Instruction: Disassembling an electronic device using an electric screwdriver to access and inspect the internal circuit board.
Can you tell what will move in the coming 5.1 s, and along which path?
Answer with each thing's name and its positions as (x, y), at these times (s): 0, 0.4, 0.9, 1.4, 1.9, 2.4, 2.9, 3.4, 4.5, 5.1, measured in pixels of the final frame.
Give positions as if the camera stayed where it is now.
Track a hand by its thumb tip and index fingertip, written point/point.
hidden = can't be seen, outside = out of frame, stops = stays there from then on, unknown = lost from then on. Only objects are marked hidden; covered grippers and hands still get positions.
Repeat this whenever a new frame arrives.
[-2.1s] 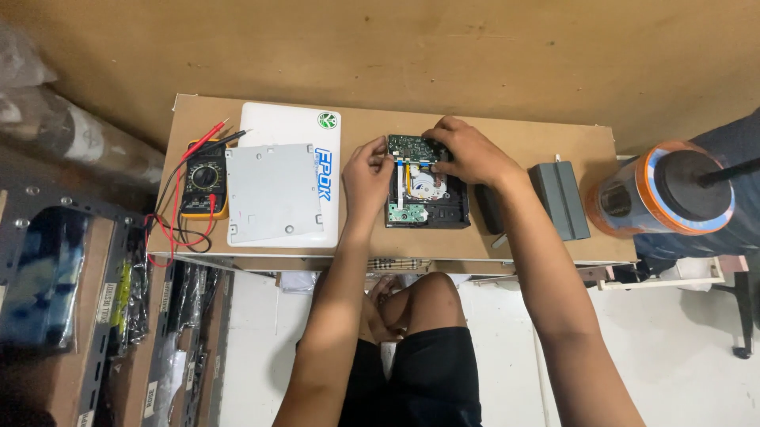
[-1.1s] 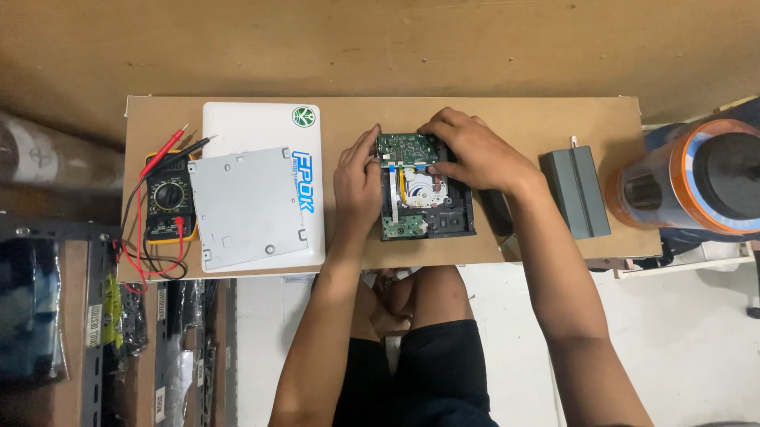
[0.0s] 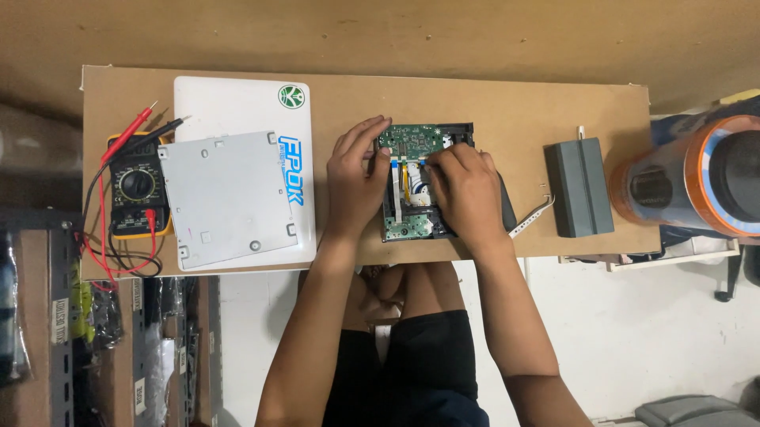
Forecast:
left hand: (385, 148)/(391, 119) (403, 160)/(400, 123) (406, 168)/(411, 133) (413, 167)/(411, 134) (411, 160)/(404, 124) (409, 158)/(400, 123) (407, 155)/(401, 120) (410, 154)/(403, 120) (368, 146)/(375, 113) (378, 148)/(384, 133)
right hand: (430, 168)/(430, 166) (435, 167)/(435, 163) (465, 174)/(456, 167) (452, 176)/(451, 163) (450, 177)/(446, 162) (443, 194)/(436, 185) (440, 183)/(439, 176) (434, 161)/(438, 169) (427, 172)/(422, 124) (437, 172)/(431, 121)

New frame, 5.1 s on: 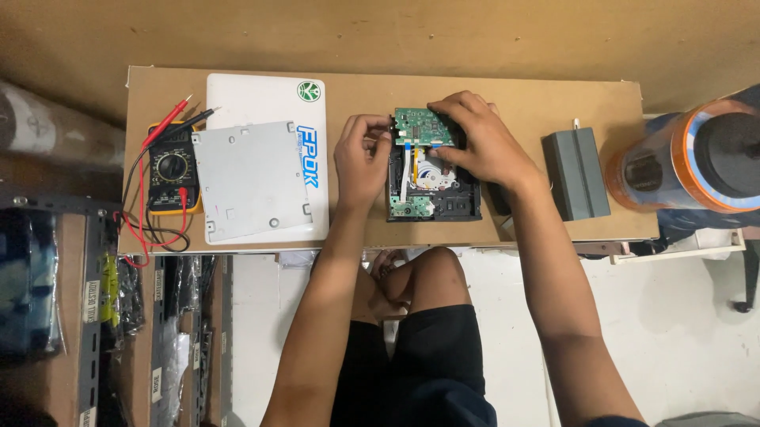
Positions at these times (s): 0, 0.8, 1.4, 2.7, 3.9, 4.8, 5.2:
green main circuit board: (422, 126) (424, 128) (421, 128) (424, 136) (442, 171) (405, 181) (397, 178)
left hand: (383, 134)/(389, 120) (398, 140)/(399, 137) (398, 139)/(394, 138) (393, 138)/(393, 142) (378, 142)/(388, 117) (387, 181)/(382, 152) (378, 186)/(382, 163)
right hand: (438, 156)/(431, 109) (433, 158)/(435, 109) (440, 155)/(435, 108) (437, 163)/(437, 116) (439, 203)/(463, 158) (432, 163)/(430, 138) (409, 142)/(405, 132)

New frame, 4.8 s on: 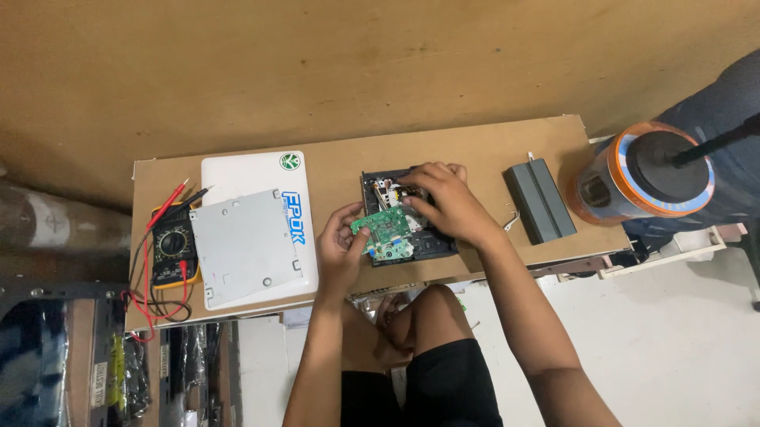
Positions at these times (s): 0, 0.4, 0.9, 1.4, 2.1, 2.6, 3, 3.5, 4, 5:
green main circuit board: (382, 227) (375, 225) (362, 214) (363, 206) stops
left hand: (366, 229)/(358, 204) (359, 235)/(360, 214) (346, 223)/(342, 203) (344, 217)/(333, 197) (345, 218)/(334, 197) stops
right hand: (402, 208)/(398, 187) (382, 192)/(377, 184) (390, 188)/(387, 180) (407, 196)/(400, 179) (386, 286)/(384, 282) (416, 274)/(420, 268) (445, 259)/(460, 247) (451, 250)/(466, 242) (476, 185)/(478, 176) (381, 240)/(374, 225)

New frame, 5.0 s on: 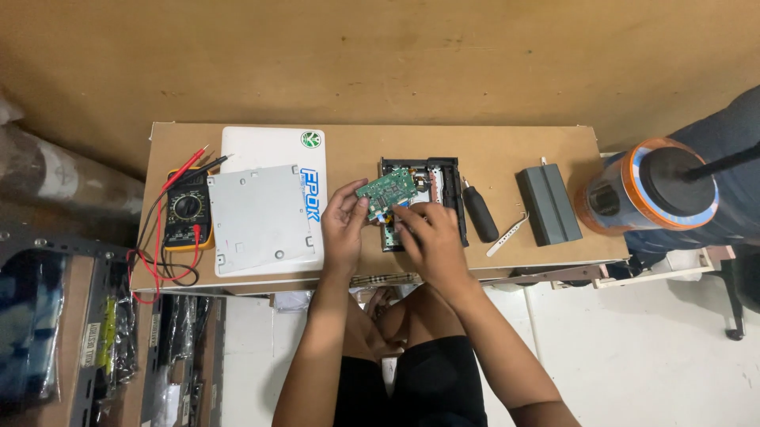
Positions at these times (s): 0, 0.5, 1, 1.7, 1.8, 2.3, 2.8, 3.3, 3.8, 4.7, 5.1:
small lead-screw motor with orange ribbon cable: (409, 177) (409, 177) (409, 177) (409, 177) (409, 177) (413, 177) (428, 175) (440, 178) (431, 188) (482, 145) (477, 158)
left hand: (362, 199)/(361, 182) (365, 199)/(363, 182) (358, 199)/(355, 179) (373, 206)/(359, 180) (373, 206)/(359, 182) (372, 204)/(357, 179) (368, 203)/(356, 178) (372, 204)/(358, 177) (376, 208)/(358, 177) (368, 200)/(357, 173) (371, 201)/(354, 177)
right hand: (400, 225)/(396, 209) (389, 227)/(384, 209) (453, 191)/(454, 182) (447, 198)/(447, 185) (443, 194)/(443, 182) (418, 184)/(415, 169) (436, 177)/(434, 166) (443, 180)/(447, 163) (433, 190)/(436, 175) (491, 141)/(492, 136) (485, 155)/(488, 154)

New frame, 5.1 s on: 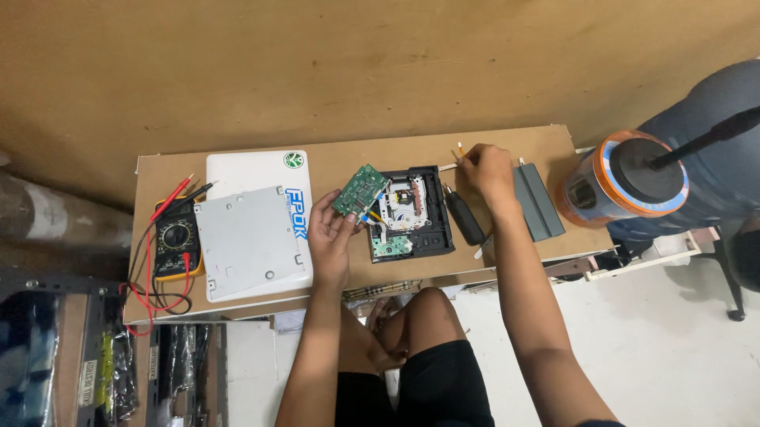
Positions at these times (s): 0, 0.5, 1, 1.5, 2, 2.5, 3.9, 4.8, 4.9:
right hand: (464, 160)/(466, 159) (458, 179)/(461, 170) (450, 229)/(448, 218) (458, 244)/(457, 233) (452, 261)/(454, 245) (450, 271)/(452, 254) (378, 215)/(377, 214) (368, 222)/(369, 217) (364, 222)/(364, 218)

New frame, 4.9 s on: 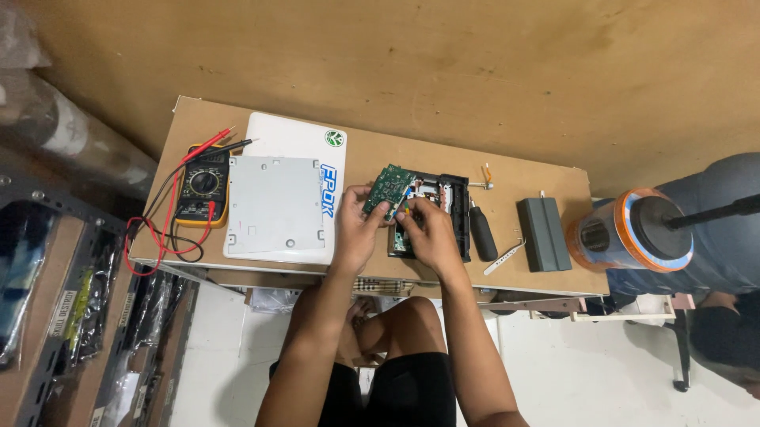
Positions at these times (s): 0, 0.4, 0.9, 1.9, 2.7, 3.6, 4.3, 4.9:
green main circuit board: (388, 191) (388, 189) (397, 194) (400, 196) (401, 200) (405, 203) (398, 207) (398, 212)
left hand: (386, 200)/(375, 188) (385, 199)/(373, 186) (392, 207)/(383, 186) (396, 208)/(388, 185) (394, 211)/(389, 191) (400, 215)/(388, 194) (409, 219)/(390, 184) (407, 222)/(389, 192)
right hand: (398, 216)/(398, 212) (415, 210)/(413, 200) (418, 202)/(419, 198) (419, 205)/(419, 209) (420, 209)/(420, 212) (422, 210)/(428, 207) (414, 219)/(420, 213) (412, 221)/(418, 214)

